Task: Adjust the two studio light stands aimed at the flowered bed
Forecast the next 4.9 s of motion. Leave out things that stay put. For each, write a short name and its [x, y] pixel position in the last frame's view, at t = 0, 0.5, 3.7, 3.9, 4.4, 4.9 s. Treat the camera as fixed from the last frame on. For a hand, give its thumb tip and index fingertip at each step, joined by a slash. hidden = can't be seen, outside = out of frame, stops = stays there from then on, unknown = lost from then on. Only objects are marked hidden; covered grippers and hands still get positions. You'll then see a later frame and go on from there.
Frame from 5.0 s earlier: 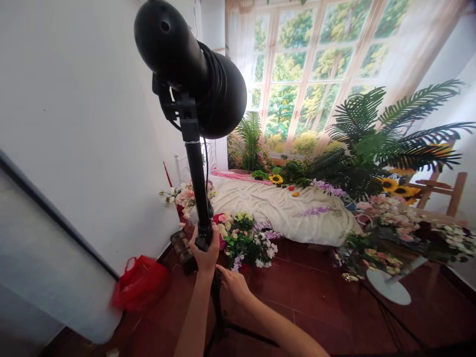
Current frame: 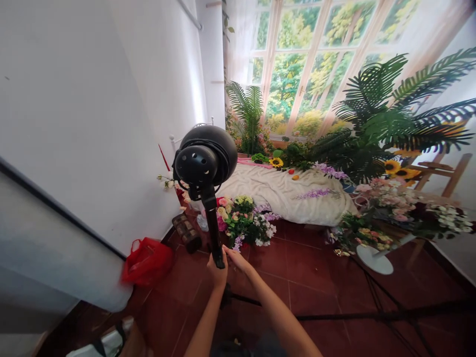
left hand: [223, 250]/[223, 253] [224, 252]/[223, 252] [436, 281]/[437, 284] outside outside outside

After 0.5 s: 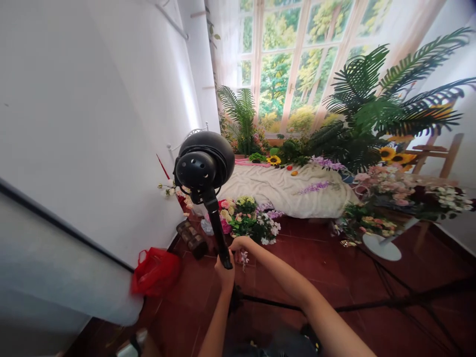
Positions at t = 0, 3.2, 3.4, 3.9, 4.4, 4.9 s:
left hand: [231, 252]/[230, 253] [440, 260]/[441, 263] outside outside outside outside

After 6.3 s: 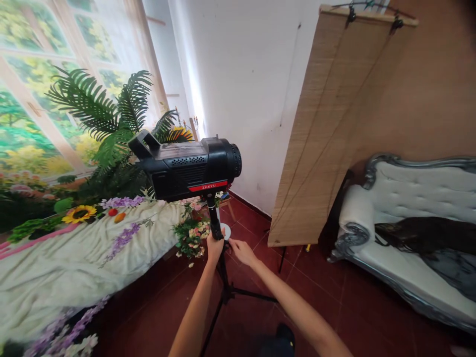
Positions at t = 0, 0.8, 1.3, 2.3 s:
right hand: [230, 240]/[231, 253] [230, 244]/[230, 240] [225, 247]/[229, 245] [226, 240]/[229, 250]

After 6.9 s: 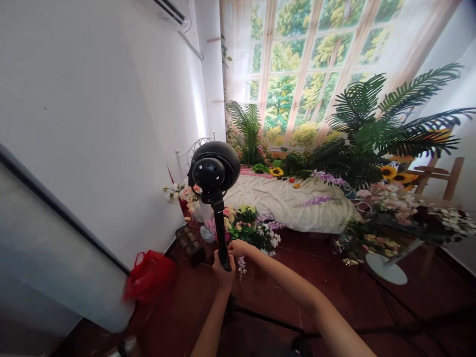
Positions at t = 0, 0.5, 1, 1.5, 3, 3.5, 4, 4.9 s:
round black studio lamp on stand: [214, 171] [214, 170] [214, 171] [214, 172] [199, 68] [203, 107] [202, 109] [207, 111]
right hand: [227, 253]/[232, 257] [227, 253]/[230, 257] [234, 259]/[231, 252] [231, 239]/[229, 238] [210, 215]/[213, 210] [212, 232]/[217, 225] [228, 260]/[223, 247] [228, 255]/[229, 260]

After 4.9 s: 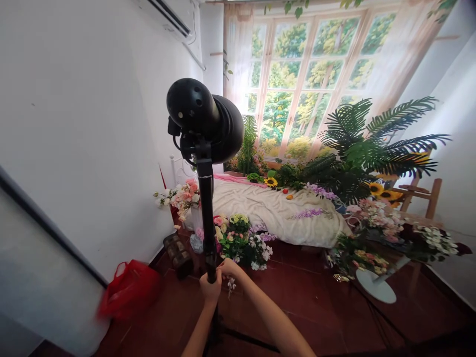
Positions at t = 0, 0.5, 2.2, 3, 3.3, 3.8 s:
right hand: [218, 272]/[218, 277] [221, 260]/[217, 273] unknown

